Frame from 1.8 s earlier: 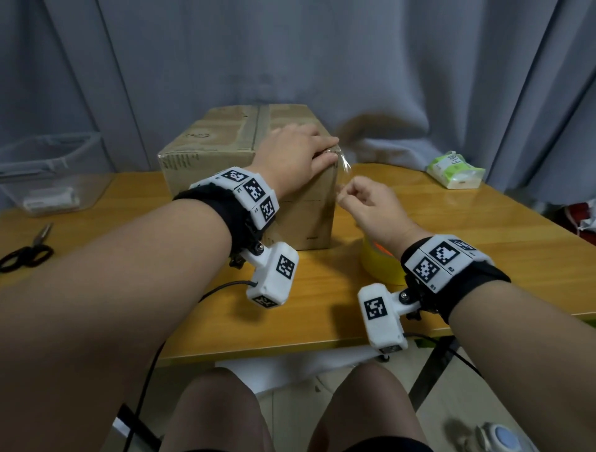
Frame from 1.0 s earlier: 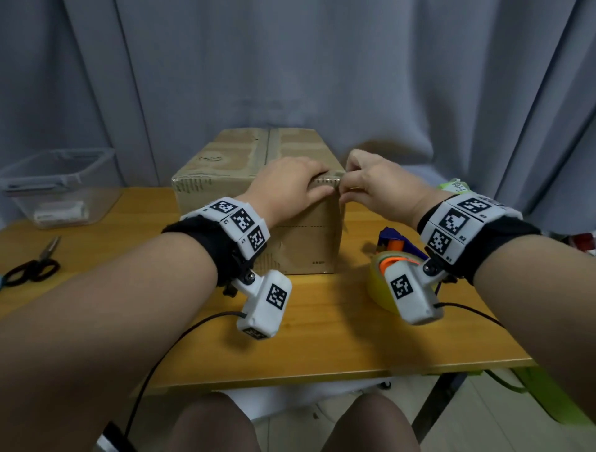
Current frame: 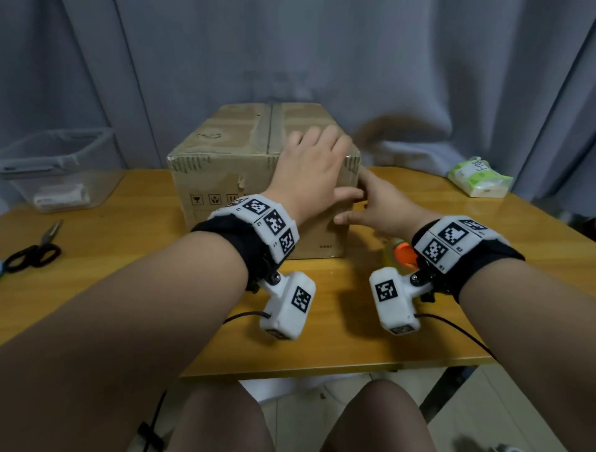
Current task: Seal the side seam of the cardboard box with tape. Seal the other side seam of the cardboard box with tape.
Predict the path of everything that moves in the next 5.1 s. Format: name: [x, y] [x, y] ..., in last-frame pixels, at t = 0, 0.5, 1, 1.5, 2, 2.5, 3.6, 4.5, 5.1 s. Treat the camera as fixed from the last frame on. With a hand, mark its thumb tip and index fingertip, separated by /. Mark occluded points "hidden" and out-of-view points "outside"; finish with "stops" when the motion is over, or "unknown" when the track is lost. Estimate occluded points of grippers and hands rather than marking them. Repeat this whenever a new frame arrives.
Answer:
brown cardboard box: [264, 177] [265, 174] [267, 182] [272, 194] [264, 196] [256, 196] [271, 200] [286, 210] [247, 200]
left hand: [360, 194]/[336, 153] [358, 165]/[344, 151] [213, 157]/[212, 135] [235, 173]/[240, 159] [207, 155]/[224, 149] [164, 145]/[161, 145] [190, 194]/[207, 150] [360, 189]/[329, 180] [324, 123]/[291, 164]
right hand: [333, 220]/[341, 164] [328, 195]/[348, 133] [331, 150]/[327, 136] [286, 150]/[311, 140] [238, 192]/[265, 173] [363, 173]/[356, 144] [281, 146]/[289, 157] [366, 154]/[350, 168] [354, 199]/[361, 187]

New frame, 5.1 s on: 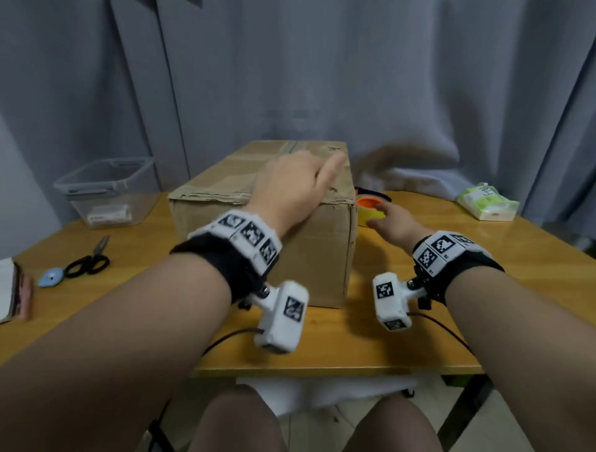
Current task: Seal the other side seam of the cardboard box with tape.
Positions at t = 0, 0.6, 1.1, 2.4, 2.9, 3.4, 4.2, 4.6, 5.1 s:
brown cardboard box: [275, 219] [302, 192] [329, 195] [293, 188] [293, 188] [255, 204] [312, 212] [301, 215] [289, 218]
blue and orange tape dispenser with tape roll: [371, 205] [368, 201] [403, 213] [442, 225] [355, 170] [307, 174] [377, 121] [352, 130] [329, 135]
left hand: [340, 157]/[312, 189] [356, 169]/[339, 174] [373, 198]/[357, 173] [352, 193]/[356, 156] [302, 168]/[292, 169] [213, 226]/[236, 169] [298, 200]/[280, 165] [287, 202]/[257, 189] [221, 60]/[265, 128]
right hand: [366, 220]/[372, 210] [361, 217]/[363, 207] [389, 221]/[401, 225] [454, 227]/[468, 221] [365, 174]/[374, 167] [309, 175]/[327, 165] [384, 138]/[410, 108] [359, 149]/[379, 108] [342, 137]/[328, 100]

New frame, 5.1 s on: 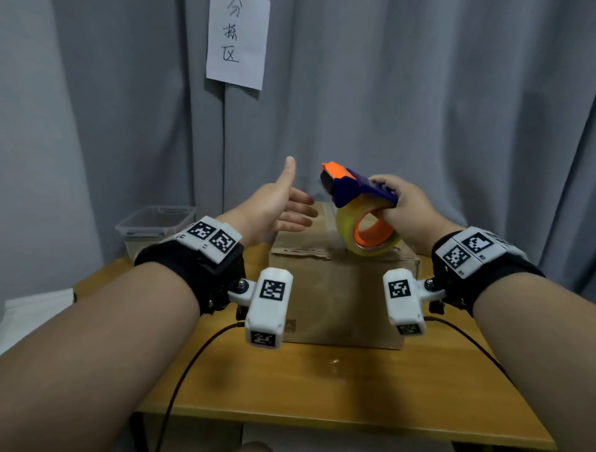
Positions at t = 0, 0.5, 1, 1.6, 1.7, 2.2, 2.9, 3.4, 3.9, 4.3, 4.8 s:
blue and orange tape dispenser with tape roll: [363, 211] [357, 216] [357, 216] [364, 217] [373, 227] [374, 235] [370, 239] [351, 240] [350, 241] stops
left hand: [292, 158]/[314, 203] [316, 173]/[317, 207] [307, 183]/[310, 192] [270, 199]/[271, 209] [265, 215]/[271, 223] [277, 219]/[278, 234] [252, 228]/[247, 238] [241, 238]/[238, 245] [247, 258]/[244, 266] [268, 280]/[268, 282] [279, 290]/[265, 309]
right hand: [374, 213]/[364, 185] [371, 214]/[358, 186] [337, 231]/[344, 165] [339, 215]/[319, 172] [345, 229]/[325, 192] [344, 235]/[328, 198] [339, 241]/[319, 211] [323, 238]/[303, 220] stops

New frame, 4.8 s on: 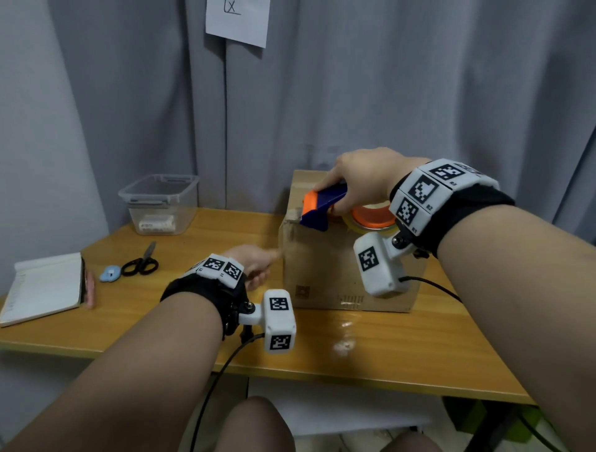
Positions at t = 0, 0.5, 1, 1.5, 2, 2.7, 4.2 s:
brown cardboard box: [346, 246] [346, 246] [346, 246] [346, 244] [349, 243] [355, 241] [337, 237]
blue and orange tape dispenser with tape roll: [354, 208] [354, 207] [353, 207] [356, 207] [363, 201] [392, 208] [363, 193]
left hand: [284, 255]/[270, 273] [269, 215]/[302, 228] [286, 228]/[295, 204] [303, 260]/[296, 206] [297, 226]/[303, 204] [295, 223]/[301, 204] [295, 218]/[295, 198]
right hand: [327, 205]/[308, 187] [328, 206]/[309, 187] [328, 206]/[306, 187] [328, 205]/[307, 187] [344, 205]/[321, 164] [363, 209]/[350, 183] [334, 195]/[323, 172]

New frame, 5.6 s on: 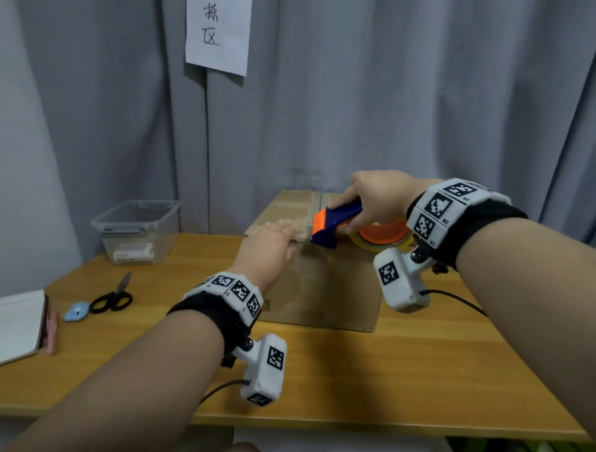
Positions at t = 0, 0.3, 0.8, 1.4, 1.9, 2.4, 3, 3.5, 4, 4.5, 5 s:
brown cardboard box: [315, 263] [309, 264] [310, 265] [286, 273] [287, 269] [291, 265] [273, 262] [273, 259] [277, 255] stops
blue and orange tape dispenser with tape roll: [363, 226] [354, 227] [353, 231] [315, 235] [377, 228] [383, 250] [351, 241] [379, 245] [393, 236] [404, 256] [416, 252]
left hand: [295, 242]/[298, 219] [276, 235]/[280, 224] [290, 236]/[288, 232] [259, 249]/[259, 234] [265, 247]/[263, 234] [303, 260]/[312, 239] [278, 251]/[284, 235] [299, 258]/[307, 236] [305, 252]/[307, 226] [320, 259]/[324, 227] [332, 256]/[329, 241]
right hand: [339, 227]/[324, 206] [331, 226]/[319, 206] [328, 228]/[317, 206] [291, 234]/[281, 212] [348, 230]/[330, 199] [352, 245]/[334, 211] [325, 237]/[311, 207] [353, 241]/[337, 214] [368, 230]/[350, 201] [377, 253]/[359, 222] [386, 251]/[369, 215]

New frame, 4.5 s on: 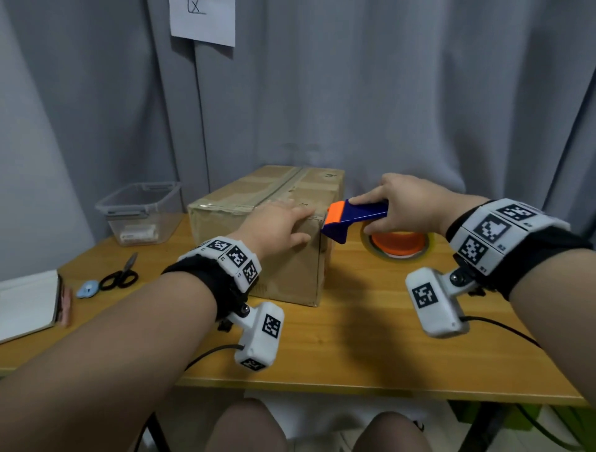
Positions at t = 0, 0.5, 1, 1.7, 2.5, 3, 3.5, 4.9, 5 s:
brown cardboard box: [270, 231] [269, 232] [273, 231] [271, 233] [264, 234] [267, 237] [291, 238] [296, 239] [297, 239]
blue and orange tape dispenser with tape roll: [382, 229] [395, 227] [470, 257] [386, 281] [382, 279] [346, 298] stops
left hand: [308, 234]/[313, 202] [320, 231]/[319, 217] [322, 230]/[319, 211] [325, 229]/[326, 206] [323, 232]/[324, 206] [263, 224]/[261, 200] [251, 226]/[243, 204] [243, 226]/[251, 204] [245, 229]/[253, 207]
right hand: [361, 227]/[345, 196] [368, 225]/[354, 188] [442, 257]/[427, 217] [366, 268]/[368, 263] [388, 251]/[394, 275] [316, 206]/[327, 191] [317, 228]/[319, 206] [262, 207]/[262, 197] [270, 202]/[276, 204]

